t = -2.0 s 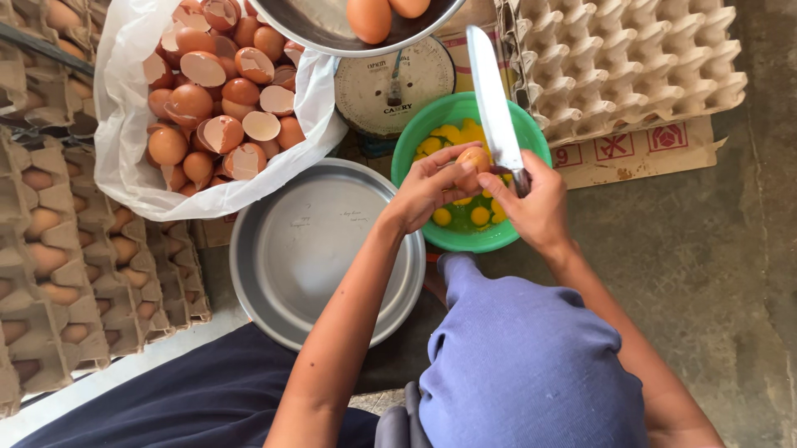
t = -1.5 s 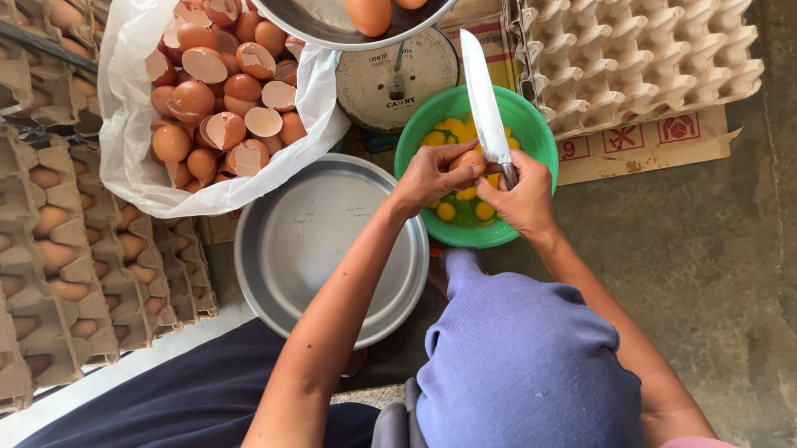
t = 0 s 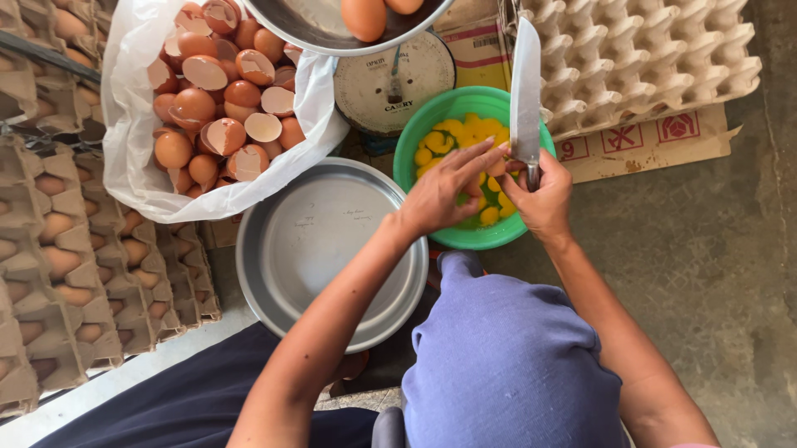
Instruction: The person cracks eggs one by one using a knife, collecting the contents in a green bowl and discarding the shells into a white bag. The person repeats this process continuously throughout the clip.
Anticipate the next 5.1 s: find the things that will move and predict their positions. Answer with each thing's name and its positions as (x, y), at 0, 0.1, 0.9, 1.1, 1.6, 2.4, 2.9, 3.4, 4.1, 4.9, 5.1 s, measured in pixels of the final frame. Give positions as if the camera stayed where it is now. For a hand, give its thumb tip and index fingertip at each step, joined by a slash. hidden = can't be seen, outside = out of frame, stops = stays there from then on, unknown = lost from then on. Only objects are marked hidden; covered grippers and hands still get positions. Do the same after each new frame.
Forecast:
large kitchen knife: (526, 102) (523, 102) (593, 79) (589, 83) (529, 79) (508, 88) (495, 106) (512, 100) (562, 95) (602, 74) (601, 72)
brown egg: (493, 167) (476, 179) hidden hidden hidden hidden hidden hidden hidden hidden hidden
brown egg: hidden hidden hidden hidden (474, 105) (482, 155) (477, 164) (483, 164) (437, 145) hidden hidden
brown egg: (364, 15) (364, 15) (364, 15) (364, 15) (364, 15) (364, 15) (364, 15) (364, 15) (364, 15) outside outside
left hand: (472, 203)/(500, 147) (483, 199)/(493, 139) (377, 21)/outside (392, 23)/outside (469, 131)/(474, 68) (482, 144)/(494, 133) (487, 156)/(498, 149) (479, 176)/(496, 139) (422, 162)/(423, 126) outside outside
right hand: (498, 171)/(506, 155) (496, 172)/(505, 158) (548, 147)/(554, 130) (546, 148)/(550, 130) (556, 163)/(580, 113) (490, 166)/(505, 145) (488, 178)/(498, 165) (501, 175)/(508, 154) (524, 163)/(533, 145) (549, 147)/(561, 124) (549, 145)/(558, 125)

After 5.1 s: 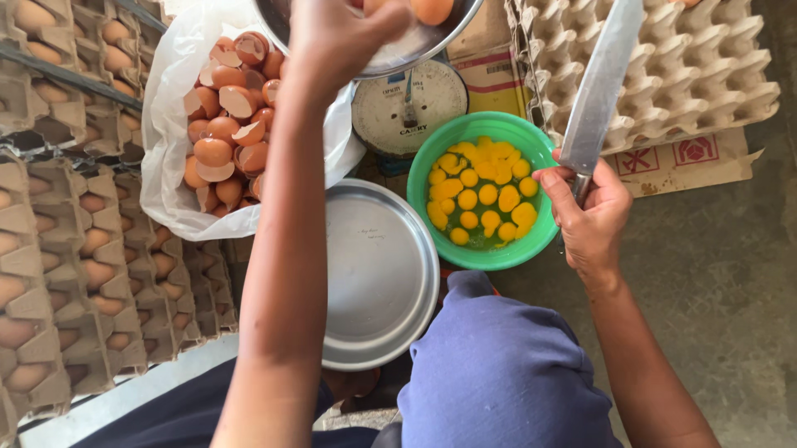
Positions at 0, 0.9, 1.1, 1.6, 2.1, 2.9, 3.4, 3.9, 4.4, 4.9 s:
large kitchen knife: (596, 106) (526, 119) (520, 119) (511, 138) (527, 129) (539, 128) (575, 119) (573, 126) (567, 123) (519, 115)
brown egg: (374, 5) (484, 168) (488, 184) (489, 192) (497, 188) (420, 190) hidden hidden hidden hidden
brown egg: hidden hidden hidden hidden hidden hidden hidden outside (471, 161) (485, 182)
left hand: (407, 13)/(384, 19) (477, 186)/(486, 144) (488, 182)/(498, 162) (495, 195)/(504, 170) (490, 207)/(506, 163) (407, 196)/(420, 149) (333, 37)/outside outside (461, 169)/(467, 142) (477, 186)/(487, 160)
right hand: (547, 176)/(556, 155) (523, 187)/(548, 137) (496, 198)/(512, 176) (498, 206)/(507, 197) (513, 199)/(520, 185) (524, 194)/(523, 174) (549, 184)/(549, 163) (549, 190)/(547, 171) (563, 202)/(597, 149) (502, 184)/(515, 160)

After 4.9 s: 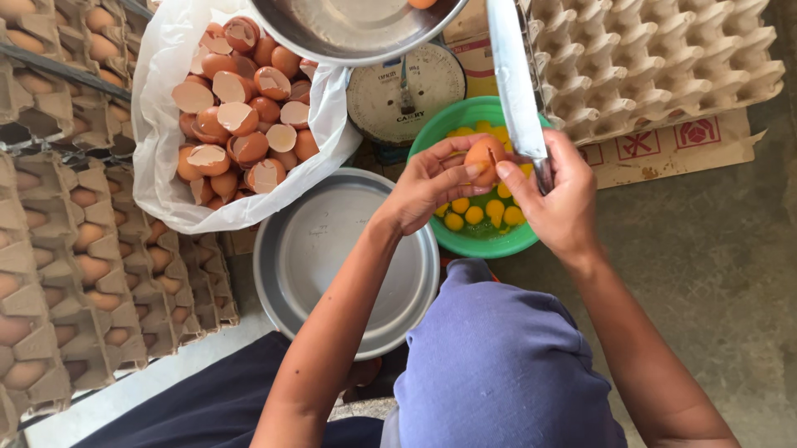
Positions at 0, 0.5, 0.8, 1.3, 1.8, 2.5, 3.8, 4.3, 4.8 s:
large kitchen knife: (518, 90) (494, 114) (501, 113) (523, 111) (592, 85) (604, 66) (523, 90) (528, 89) (547, 91)
brown egg: (484, 161) (486, 170) (485, 171) (495, 171) (280, 105) hidden hidden hidden hidden
brown egg: (422, 1) (422, 1) (422, 1) (422, 1) (422, 1) outside (493, 149) (495, 156) (492, 157)
left hand: (475, 165)/(486, 139) (493, 176)/(497, 155) (487, 189)/(492, 149) (485, 196)/(502, 153) (288, 136)/(262, 93) outside (498, 150)/(506, 145) (503, 162)/(504, 138) (492, 156)/(501, 149)
right hand: (501, 162)/(514, 137) (493, 185)/(511, 174) (503, 184)/(513, 168) (505, 182)/(518, 171) (581, 141)/(562, 139) (584, 134)/(569, 133) (499, 169)/(514, 154) (510, 168)/(516, 151) (518, 170)/(528, 142)

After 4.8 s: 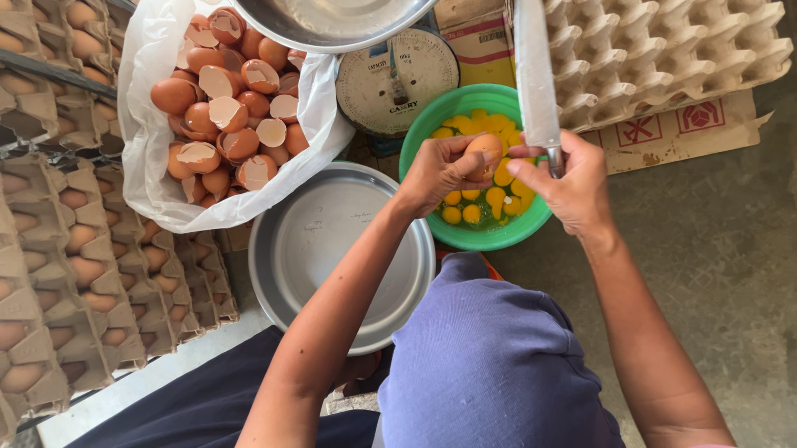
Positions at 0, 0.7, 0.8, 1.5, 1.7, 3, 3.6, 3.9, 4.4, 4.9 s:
large kitchen knife: (538, 85) (615, 193) (614, 198) (567, 200) (559, 204) hidden (466, 67) (494, 92) (498, 92) (512, 89)
brown egg: (483, 154) (458, 149) (458, 150) (449, 156) (447, 158) (441, 154) (435, 161) (461, 161) (471, 159) (475, 158)
left hand: (484, 153)/(494, 145) (463, 152)/(467, 140) (465, 152)/(469, 140) (456, 159)/(453, 141) (454, 161)/(451, 143) (440, 174)/(439, 166) (431, 157)/(447, 155) (457, 157)/(471, 154) (474, 159)/(489, 151) (478, 176)/(477, 138)
right hand: (511, 166)/(520, 138) (633, 198)/(630, 181) (635, 205)/(625, 191) (578, 201)/(561, 189) (568, 204)/(551, 194) (310, 113)/(302, 105) (456, 147)/(466, 127) (474, 168)/(481, 145) (484, 168)/(487, 149) (499, 167)/(496, 141)

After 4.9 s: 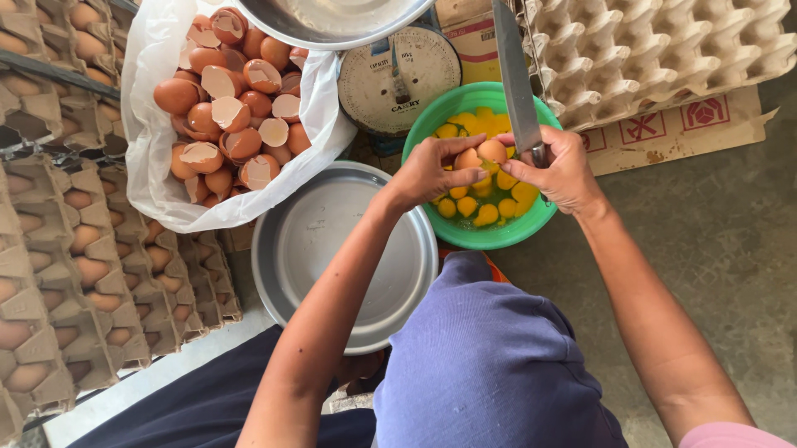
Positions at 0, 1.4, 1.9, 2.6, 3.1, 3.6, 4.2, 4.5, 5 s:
large kitchen knife: (518, 87) (605, 86) (590, 65) (524, 67) (491, 97) (495, 94) (519, 88) (520, 96) (485, 82)
brown egg: (481, 157) (203, 99) hidden hidden hidden hidden hidden hidden hidden
brown egg: hidden hidden hidden (415, 75) (463, 134) (475, 153) (484, 152) (483, 160) (469, 144)
left hand: (483, 175)/(483, 137) (236, 111)/(187, 62) unknown
right hand: (505, 166)/(502, 140) (558, 147)/(570, 131) (542, 141)/(554, 125) (532, 143)/(549, 90) (525, 163)/(531, 110) (485, 168)/(501, 148) (501, 163)/(507, 148) (500, 165)/(508, 152) (480, 151)/(486, 132)

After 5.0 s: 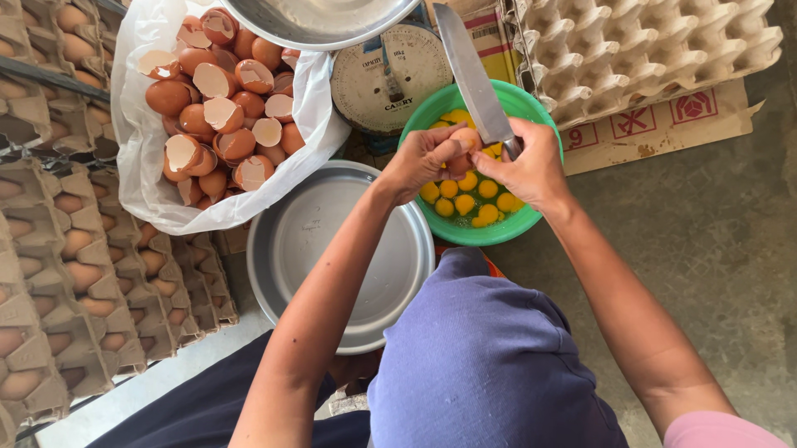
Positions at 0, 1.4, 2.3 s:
large kitchen knife: (477, 87) (556, 184) (540, 191)
brown egg: (462, 148) (442, 133) hidden
left hand: (463, 141)/(473, 131) (437, 147)/(454, 101) (268, 127)/(186, 60)
right hand: (473, 156)/(479, 137) (582, 195)/(554, 169) (562, 198)/(528, 183)

